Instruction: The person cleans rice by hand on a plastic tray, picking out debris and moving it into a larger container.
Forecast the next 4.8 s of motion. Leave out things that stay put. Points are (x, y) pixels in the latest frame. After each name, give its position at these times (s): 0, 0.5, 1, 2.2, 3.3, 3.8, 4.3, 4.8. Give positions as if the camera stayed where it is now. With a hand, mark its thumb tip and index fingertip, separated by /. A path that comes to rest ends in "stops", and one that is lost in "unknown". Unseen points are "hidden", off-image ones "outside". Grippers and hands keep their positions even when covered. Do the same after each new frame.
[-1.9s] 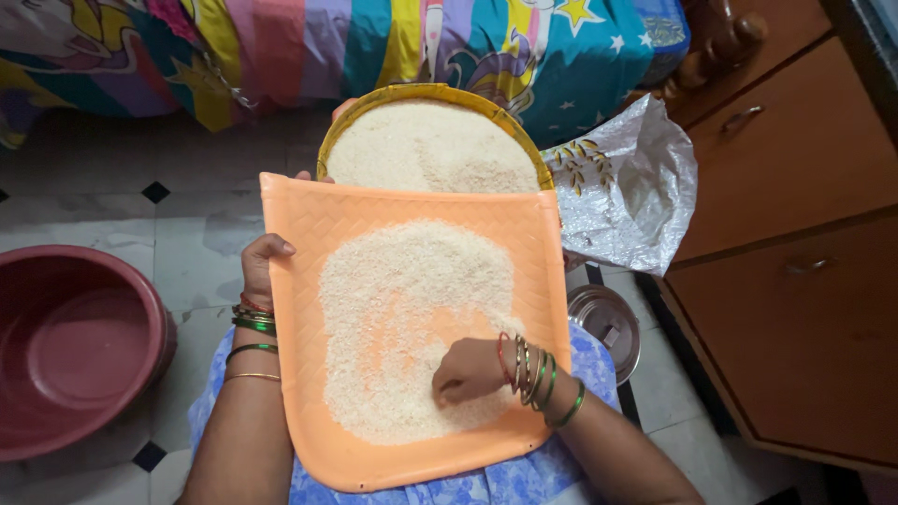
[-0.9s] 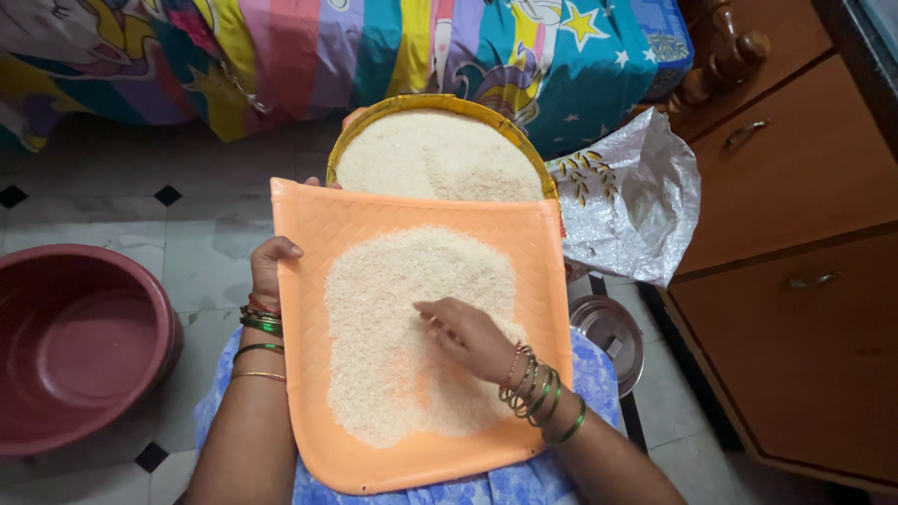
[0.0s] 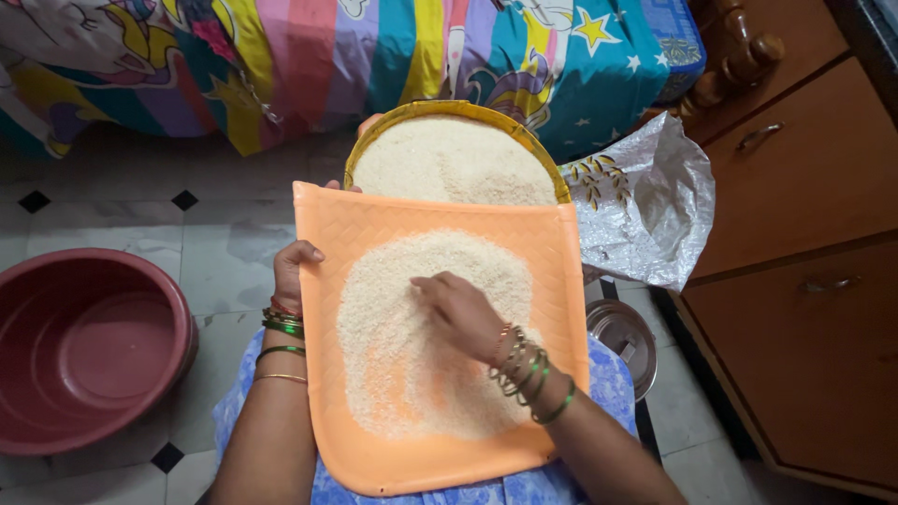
left hand: (314, 255)/(338, 187) (315, 253)/(339, 186) (305, 233)/(330, 196) (308, 257)/(334, 192) (311, 254)/(331, 192) stops
right hand: (430, 309)/(413, 290) (448, 311)/(433, 292) (434, 331)/(421, 324) (462, 300)/(450, 294) (478, 334)/(464, 337) (533, 335)/(518, 338) (505, 297)/(488, 292) (482, 429)/(479, 428)

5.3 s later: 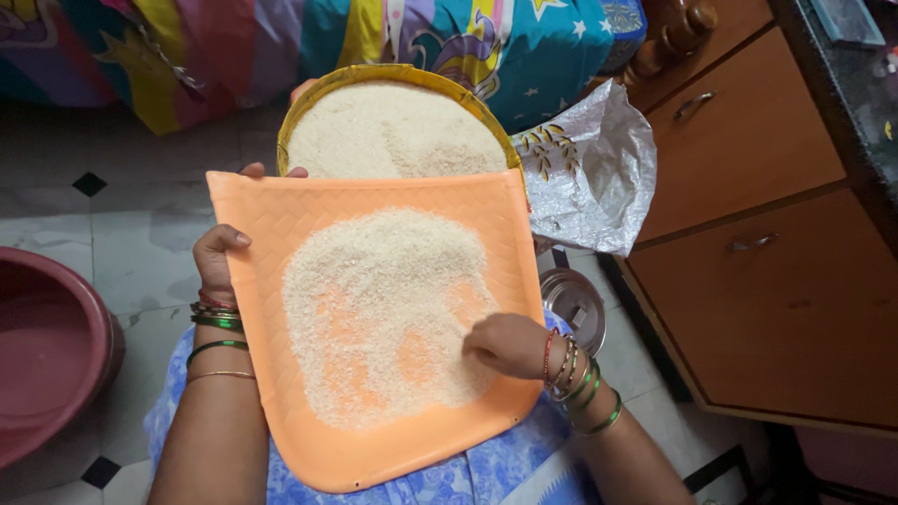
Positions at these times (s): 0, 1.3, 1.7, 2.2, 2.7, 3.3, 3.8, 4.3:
right hand: (476, 355)/(470, 352) (467, 295)/(453, 276) (485, 322)/(480, 323) (468, 312)/(463, 304) (462, 314)/(440, 308) (401, 352)/(359, 338) (443, 341)/(425, 346) (428, 309)/(403, 303)

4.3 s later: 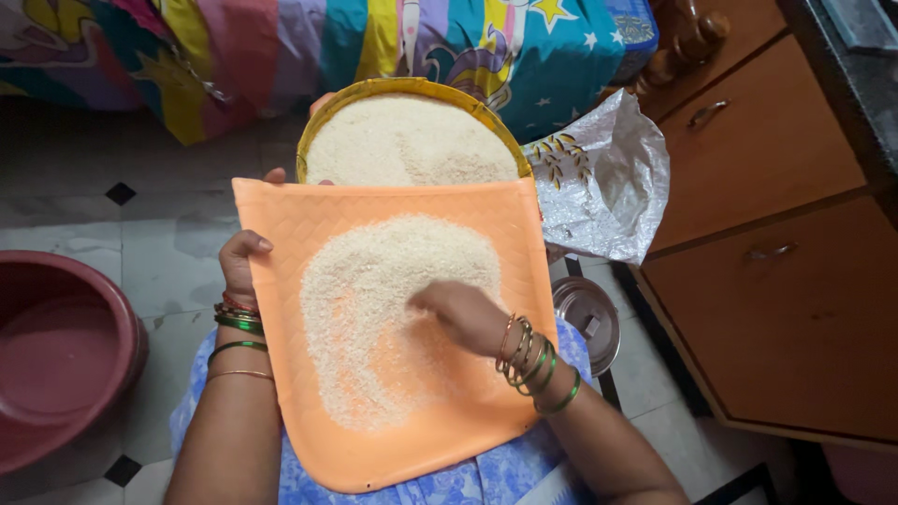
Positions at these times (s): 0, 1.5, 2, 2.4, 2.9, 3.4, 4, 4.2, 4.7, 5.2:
right hand: (439, 314)/(415, 308) (359, 310)/(355, 249) (454, 295)/(438, 283) (456, 278)/(460, 271) (410, 338)/(405, 288) (471, 327)/(475, 328) (440, 300)/(435, 293) (457, 283)/(459, 279) (569, 287)/(569, 282) (476, 341)/(475, 338)

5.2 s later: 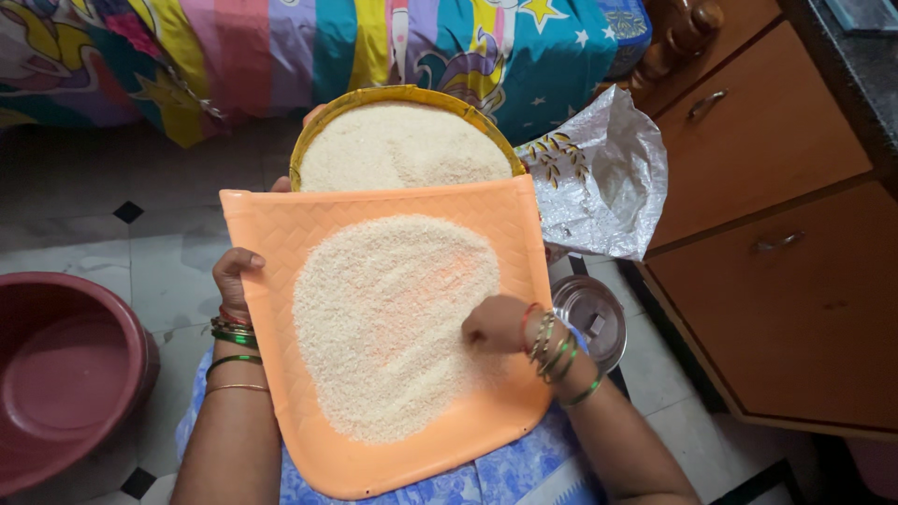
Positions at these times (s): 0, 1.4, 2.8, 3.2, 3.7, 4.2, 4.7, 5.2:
orange plastic winnowing tray: (394, 331) (398, 332) (415, 325) (403, 322) (391, 327) stops
left hand: (262, 262)/(286, 183) (259, 262)/(287, 181) (255, 294)/(256, 194) (257, 252)/(289, 180) (254, 238)/(282, 186) (249, 219)/(282, 187) (219, 207)/(266, 185) (218, 205)/(277, 186)
right hand: (475, 343)/(475, 340) (409, 322)/(393, 308) (490, 313)/(479, 303) (506, 323)/(499, 324) (447, 346)/(420, 327) (447, 334)/(438, 327) (440, 303)/(420, 272) (466, 334)/(456, 332)

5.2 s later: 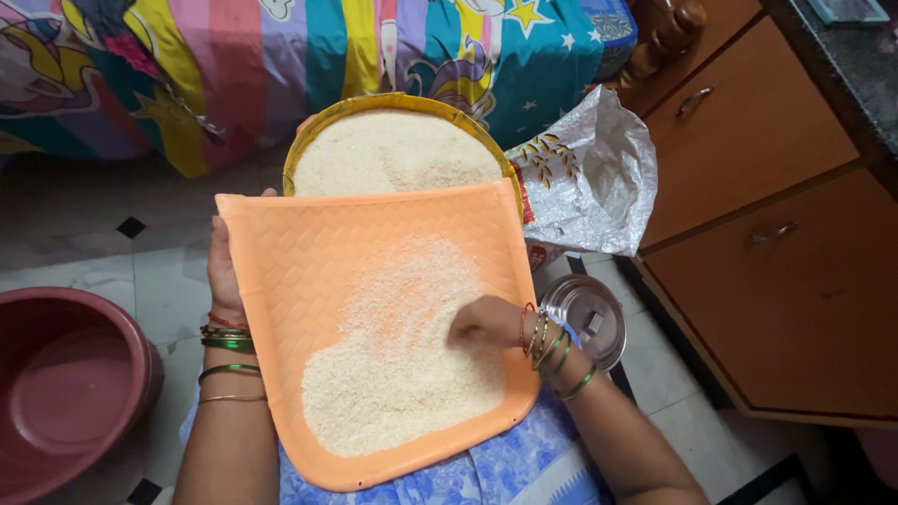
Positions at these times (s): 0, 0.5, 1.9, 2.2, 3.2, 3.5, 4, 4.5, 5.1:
left hand: (215, 214)/(273, 194) (219, 214)/(277, 195) (223, 213)/(278, 195) (221, 213)/(277, 195) (223, 214)/(274, 195) (222, 215)/(274, 195) (221, 215)/(269, 195) (223, 217)/(263, 196) (236, 222)/(274, 194)
right hand: (461, 337)/(451, 336) (429, 339)/(411, 331) (432, 265)/(421, 247) (453, 281)/(440, 273) (434, 373)/(425, 370) (455, 317)/(449, 312) (461, 316)/(460, 308) (477, 295)/(480, 292) (441, 296)/(425, 280)

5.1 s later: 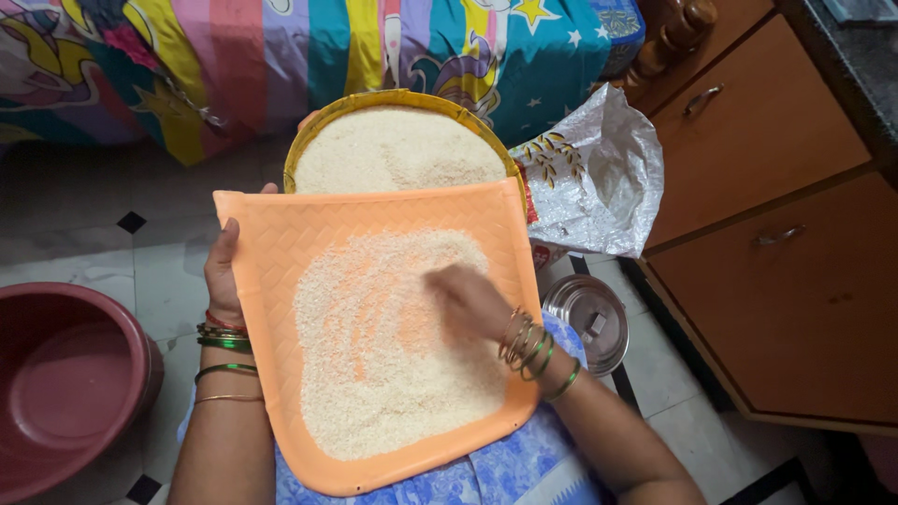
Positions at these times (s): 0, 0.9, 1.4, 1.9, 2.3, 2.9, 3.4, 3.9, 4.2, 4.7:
right hand: (441, 295)/(425, 280) (445, 310)/(424, 281) (400, 391)/(382, 390) (415, 287)/(400, 261) (365, 401)/(349, 400) (365, 289)/(347, 261) (437, 337)/(434, 336) (448, 288)/(441, 284) (442, 360)/(433, 363) (444, 277)/(426, 261)

